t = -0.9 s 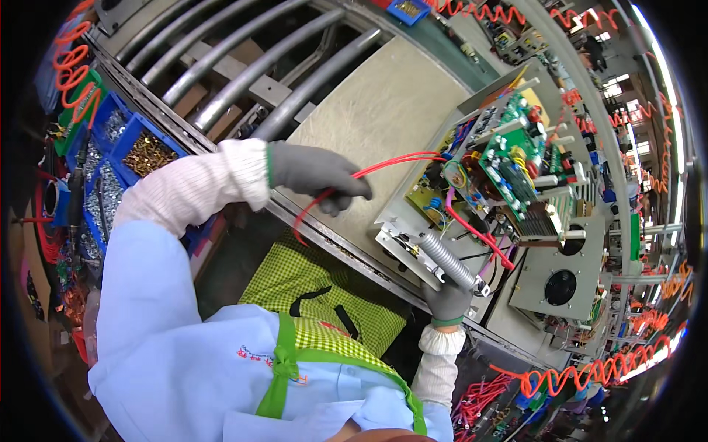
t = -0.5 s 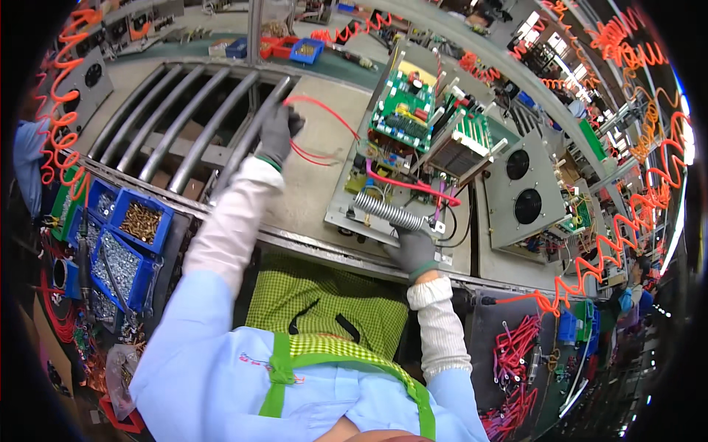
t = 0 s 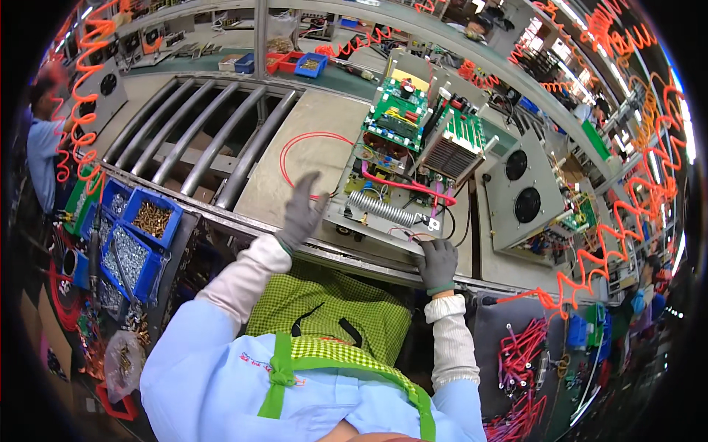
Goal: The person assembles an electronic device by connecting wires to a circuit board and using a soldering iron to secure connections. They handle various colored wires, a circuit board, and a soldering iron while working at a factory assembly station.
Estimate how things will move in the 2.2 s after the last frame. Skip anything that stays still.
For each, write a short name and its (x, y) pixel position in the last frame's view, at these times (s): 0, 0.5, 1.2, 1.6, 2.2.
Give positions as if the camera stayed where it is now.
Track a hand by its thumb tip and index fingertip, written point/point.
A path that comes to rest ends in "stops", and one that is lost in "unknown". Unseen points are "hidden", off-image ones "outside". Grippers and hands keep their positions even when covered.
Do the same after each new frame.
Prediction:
metal chassis with green circuit boards: (407, 164) (396, 161) (366, 168) (368, 156) (368, 156)
red-handled screwdriver: (55, 273) (55, 273) (55, 273) (53, 272) (44, 298)
left hand: (326, 194)/(315, 173) (328, 194)/(325, 183) (113, 305)/(104, 297) (64, 273)/(60, 279) (46, 289)/(42, 283)
right hand: (419, 256)/(424, 243) (396, 249)/(405, 238) (383, 239)/(391, 232) (382, 234)/(391, 229) (386, 236)/(397, 228)

